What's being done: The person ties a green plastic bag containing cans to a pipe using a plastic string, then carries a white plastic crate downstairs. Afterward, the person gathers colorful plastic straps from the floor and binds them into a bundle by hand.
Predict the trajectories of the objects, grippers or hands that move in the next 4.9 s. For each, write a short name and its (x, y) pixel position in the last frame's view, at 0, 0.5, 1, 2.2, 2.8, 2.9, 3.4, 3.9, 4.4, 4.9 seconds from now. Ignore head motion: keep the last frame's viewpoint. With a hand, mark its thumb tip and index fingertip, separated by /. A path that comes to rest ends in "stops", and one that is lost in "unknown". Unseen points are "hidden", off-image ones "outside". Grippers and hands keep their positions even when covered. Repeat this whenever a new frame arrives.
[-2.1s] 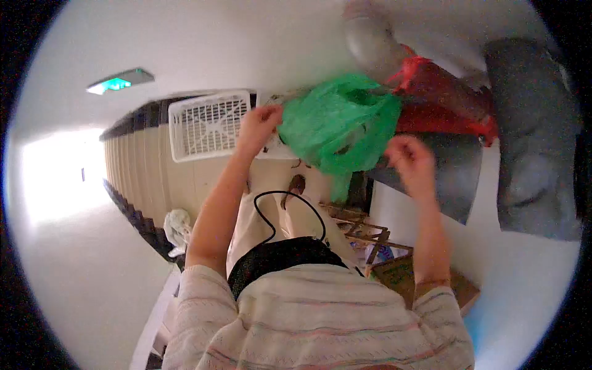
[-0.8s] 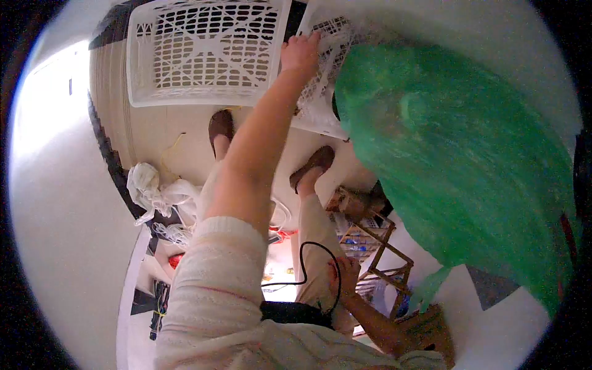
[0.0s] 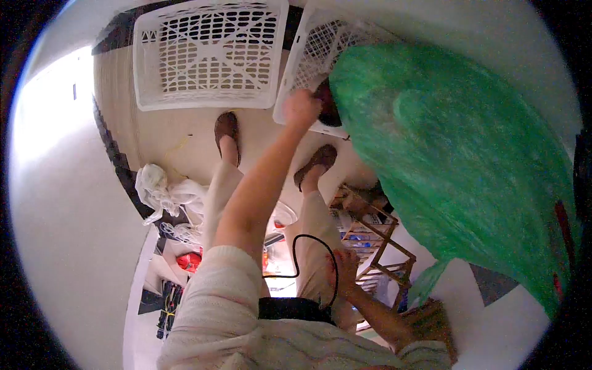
green plastic bag: (453, 153) (453, 153) (453, 153) (453, 153) (447, 145) (448, 146) (366, 141) stops
metal bowl with red contents: (328, 102) (279, 77) (251, 93) (242, 84) (262, 92) (262, 92) (265, 90) (266, 124) (269, 176) (308, 179)
left hand: (315, 102)/(309, 102) (255, 96)/(256, 100) (239, 122)/(244, 129) (228, 111)/(231, 118) (244, 118)/(245, 122) (244, 115)/(246, 120) (244, 114)/(246, 116) (242, 144)/(239, 147) (246, 180)/(243, 181) (297, 169)/(292, 165)
right hand: (330, 260)/(332, 252) (329, 260)/(331, 252) (316, 140)/(321, 123) (299, 191)/(301, 187) (430, 184)/(425, 182) (433, 174)/(428, 172) (398, 219)/(404, 208) (309, 284)/(323, 264) (285, 294)/(298, 278) (282, 290)/(296, 282)

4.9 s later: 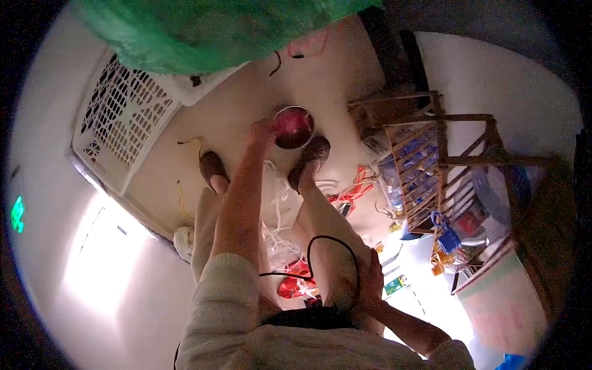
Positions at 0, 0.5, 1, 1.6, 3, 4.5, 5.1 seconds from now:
white plastic crate with debris: (199, 85) (199, 85) (199, 85) (199, 85) (199, 85) (255, 33) (258, 44)
metal bowl with red contents: (292, 128) (305, 119) stops
short dark cord: (278, 63) (278, 63) (278, 63) (271, 58) (272, 67) (269, 63) (332, 57)
thin red string: (310, 46) (315, 49) hidden hidden (240, 159) stops
left hand: (275, 129)/(269, 129) (305, 68)/(299, 57) (243, 145)/(239, 131) (287, 73)/(281, 76) (269, 94)/(268, 101) (243, 40)/(248, 29) (260, 59)/(250, 49)
right hand: (347, 277)/(361, 255) (361, 260)/(377, 237) (363, 261)/(378, 239) (355, 268)/(369, 248) (342, 112)/(339, 112) (280, 20)/(281, 19) (327, 43)/(331, 44)

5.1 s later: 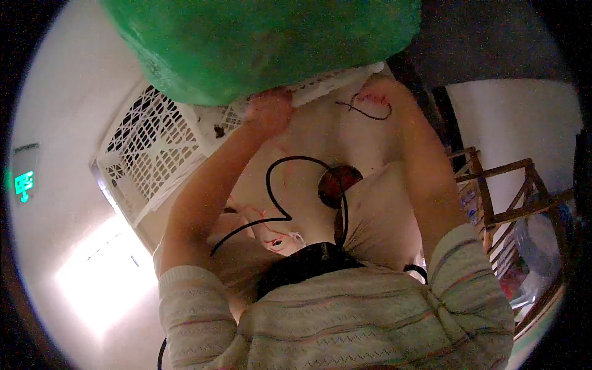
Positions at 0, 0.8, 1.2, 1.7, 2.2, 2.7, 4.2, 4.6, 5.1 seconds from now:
empty white plastic crate: (148, 148) (148, 148) (148, 148) (148, 148) (148, 148) (132, 162) (126, 183) (182, 204) (333, 267)
white plastic crate with debris: (291, 97) (296, 105) (300, 102) (295, 105) (255, 109) (267, 28) stops
short dark cord: (366, 114) (384, 127) (379, 131) (382, 125) (339, 98) (264, 192) (332, 80) (288, 7) (237, 91)
left hand: (292, 110)/(283, 99) (285, 115)/(286, 94) (282, 116)/(280, 97) (287, 112)/(285, 98) (290, 105)/(289, 96) (191, 176)/(192, 171) (147, 227)/(147, 227) (232, 245)/(230, 250) (368, 267)/(368, 269)
right hand: (361, 98)/(366, 100) (429, 133)/(432, 134) (425, 136)/(428, 136) (420, 131)/(422, 130) (351, 118)/(348, 117) (256, 191)/(256, 186) (323, 66)/(322, 69) (276, 6)/(279, 10) (241, 50)/(239, 51)

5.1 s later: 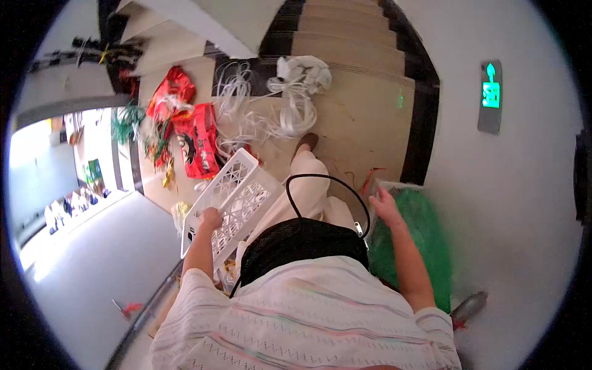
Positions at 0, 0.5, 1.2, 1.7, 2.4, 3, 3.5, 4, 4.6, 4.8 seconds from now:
empty white plastic crate: (229, 208) (207, 218) (196, 194) (192, 203) (154, 204) (112, 180) (92, 163) (89, 160) (88, 153) (86, 144)
left hand: (219, 220)/(216, 218) (201, 231)/(200, 230) (180, 218)/(179, 216) (172, 218)/(173, 217) (131, 218)/(132, 219) (89, 193)/(90, 192) (68, 174)/(70, 176) (66, 166)/(68, 169) (65, 155)/(66, 155) (64, 144)/(65, 144)
right hand: (374, 195)/(376, 190) (350, 177)/(351, 173) unknown

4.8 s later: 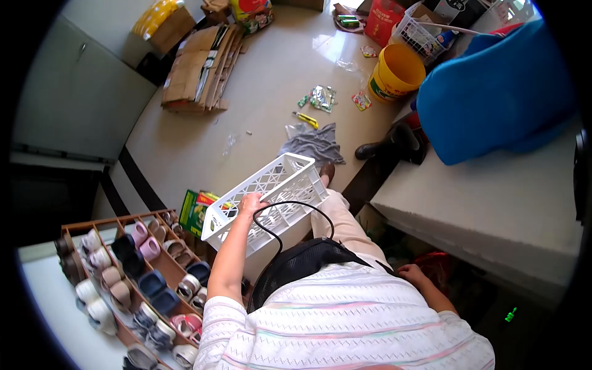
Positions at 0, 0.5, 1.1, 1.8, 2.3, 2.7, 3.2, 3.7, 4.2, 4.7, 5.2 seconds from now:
empty white plastic crate: (265, 202) (272, 136) (270, 71) (281, 63) stops
left hand: (268, 205)/(263, 202) (269, 112)/(269, 110) (275, 38)/(276, 39) (272, 89)/(274, 93) (262, 84)/(263, 87) (263, 88)/(263, 92) (280, 91)/(279, 92) (292, 102)/(291, 101) (311, 160)/(311, 160) (349, 174)/(346, 172) (342, 157)/(340, 156)
right hand: (400, 273)/(398, 271) (406, 192)/(402, 192) (385, 184)/(381, 185) (381, 155)/(378, 157) (375, 147)/(374, 155) (387, 174)/(387, 181) (336, 217)/(332, 220) (302, 246)/(297, 246) (243, 295)/(239, 294) outside unknown

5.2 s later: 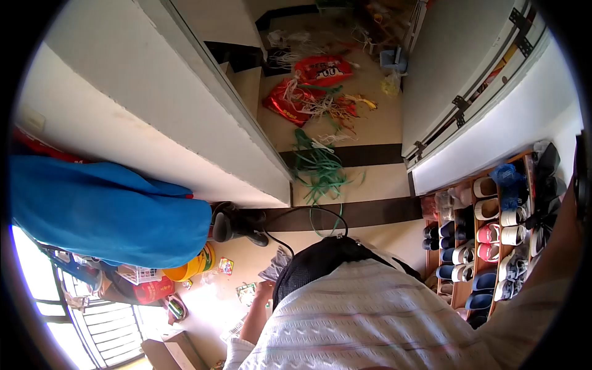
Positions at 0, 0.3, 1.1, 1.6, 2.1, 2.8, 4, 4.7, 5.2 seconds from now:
left hand: (275, 284)/(275, 284) (274, 284)/(274, 286) (281, 279)/(280, 281) (279, 276)/(279, 279) (321, 257)/(321, 257) (344, 244)/(344, 245) (382, 158)/(378, 159) (366, 173)/(369, 176) (335, 138)/(335, 140)
right hand: outside outside/(257, 3) outside (411, 161)/(407, 153) (441, 210)/(442, 213) (446, 195)/(447, 197) (422, 133)/(422, 134) (419, 105)/(421, 110) (403, 104)/(403, 105)

